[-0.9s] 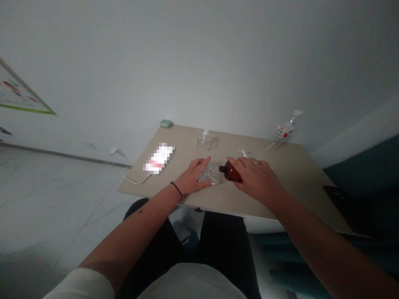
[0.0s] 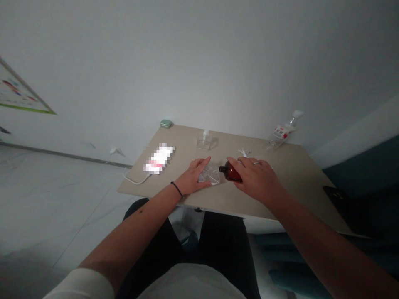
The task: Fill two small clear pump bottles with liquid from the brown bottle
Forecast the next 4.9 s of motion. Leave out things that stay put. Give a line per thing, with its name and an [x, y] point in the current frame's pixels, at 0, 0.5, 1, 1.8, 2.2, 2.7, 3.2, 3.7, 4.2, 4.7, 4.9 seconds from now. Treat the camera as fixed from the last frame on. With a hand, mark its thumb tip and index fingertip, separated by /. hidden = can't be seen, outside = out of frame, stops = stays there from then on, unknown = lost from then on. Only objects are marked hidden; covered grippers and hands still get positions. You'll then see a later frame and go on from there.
brown bottle: [233, 172] [233, 172] [233, 172] [232, 172] [244, 162] [224, 152] stops
crumpled white tissue: [269, 168] [269, 168] [269, 168] [269, 168] [269, 168] [269, 168] [269, 168] [269, 168] [269, 168] [266, 168] [252, 165]
left hand: [212, 185]/[211, 156] [212, 185]/[211, 157] [213, 185]/[211, 157] [212, 184]/[211, 157] [210, 183]/[208, 159] [209, 185]/[206, 161] stops
right hand: [236, 178]/[229, 158] [236, 178]/[229, 158] [236, 178]/[229, 159] [232, 180]/[230, 159] [235, 163]/[247, 144] [218, 153]/[231, 139] [232, 155]/[239, 145] [233, 171]/[234, 164] [228, 169]/[231, 164] [265, 172]/[262, 166] [247, 167]/[243, 163]

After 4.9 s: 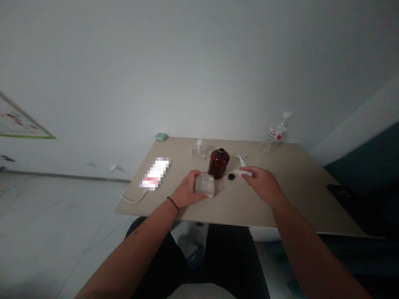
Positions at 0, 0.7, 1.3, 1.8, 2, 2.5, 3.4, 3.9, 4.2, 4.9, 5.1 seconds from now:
small black cap: [231, 176] [231, 176] [231, 176] [231, 176] [231, 176] [231, 176] [218, 176] [205, 179] [206, 179] stops
crumpled white tissue: [246, 173] [196, 176] [196, 182] [204, 185] [207, 184] [244, 175] [251, 184] stops
right hand: [242, 174]/[239, 169] [204, 173]/[191, 168] [198, 197]/[198, 197] [208, 199]/[206, 201] [212, 197]/[208, 198] [250, 177]/[241, 174] [216, 179]/[217, 176] [205, 181]/[199, 176] [201, 182]/[206, 177] [217, 175]/[208, 174] [219, 175]/[208, 182]

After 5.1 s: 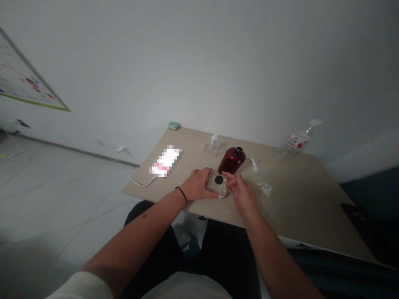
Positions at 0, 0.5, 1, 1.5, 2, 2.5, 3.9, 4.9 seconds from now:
clear square bottle: [217, 184] [216, 187] [212, 185] [216, 186] [217, 187] hidden [213, 187] [209, 194]
small black cap: [219, 179] [218, 180] [217, 179] [219, 181] [220, 181] hidden [213, 181] [209, 185]
crumpled white tissue: [266, 189] [266, 189] [266, 189] [261, 188] [228, 177] [205, 184] [228, 191] [225, 190]
left hand: [219, 197]/[215, 175] [218, 198]/[215, 176] [218, 197]/[214, 177] [218, 199]/[217, 175] [219, 199]/[218, 175] [215, 196]/[216, 183] [218, 197]/[211, 177] [210, 204]/[201, 178]
right hand: [234, 175]/[220, 180] [214, 183]/[215, 176] [214, 174]/[222, 183] [261, 189]/[256, 187] [228, 179]/[221, 172] [207, 184]/[202, 182] [234, 195]/[222, 184] [222, 216]/[223, 191]

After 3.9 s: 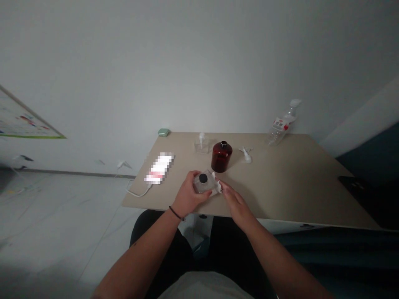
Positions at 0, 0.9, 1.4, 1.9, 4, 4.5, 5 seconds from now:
clear square bottle: [205, 184] [199, 191] [196, 189] [196, 191] [203, 185] [201, 181] [202, 186]
small black cap: [203, 178] [196, 183] [192, 176] [194, 181] [202, 172] [198, 170] [199, 176]
crumpled white tissue: [218, 184] [212, 184] [209, 185] [212, 194] [218, 187] [214, 184] [212, 184]
left hand: [211, 192]/[202, 175] [200, 200]/[190, 177] [182, 184]/[187, 173] [203, 202]/[191, 176] [188, 181]/[191, 169] [208, 189]/[195, 169] [209, 198]/[196, 173]
right hand: [224, 187]/[214, 179] [213, 209]/[212, 185] [218, 199]/[209, 180] [222, 205]/[206, 182] [224, 193]/[215, 173] [218, 194]/[209, 176] [231, 182]/[212, 174]

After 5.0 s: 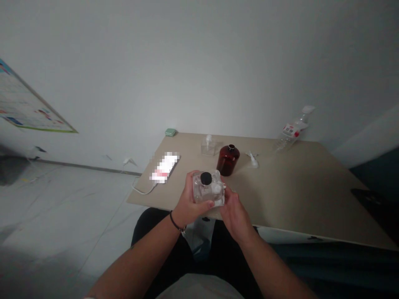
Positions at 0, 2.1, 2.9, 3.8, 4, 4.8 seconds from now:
clear square bottle: [208, 189] [203, 183] stops
small black cap: [206, 179] [200, 176] [201, 171] [204, 173] stops
crumpled white tissue: [219, 188] hidden [247, 177] hidden hidden hidden
left hand: [216, 202]/[202, 175] [208, 191]/[195, 175] [207, 186]/[196, 171] [209, 189]/[197, 172] stops
right hand: [239, 187]/[219, 178] [279, 170]/[281, 173] [245, 179]/[243, 182] [234, 216]/[230, 200] [250, 225]/[235, 217] unknown

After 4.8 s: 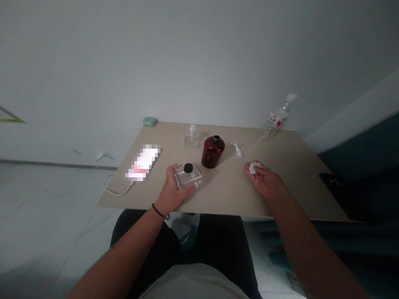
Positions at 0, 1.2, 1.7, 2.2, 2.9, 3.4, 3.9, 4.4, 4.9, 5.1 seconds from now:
clear square bottle: [188, 176] [189, 176] [191, 177] [193, 178] [194, 185] [239, 114] [212, 134] [209, 136] [212, 137] [213, 137]
small black cap: [188, 169] [190, 170] [192, 170] [194, 171] [200, 179] [254, 90] [234, 114] [224, 126] [218, 133] [219, 133]

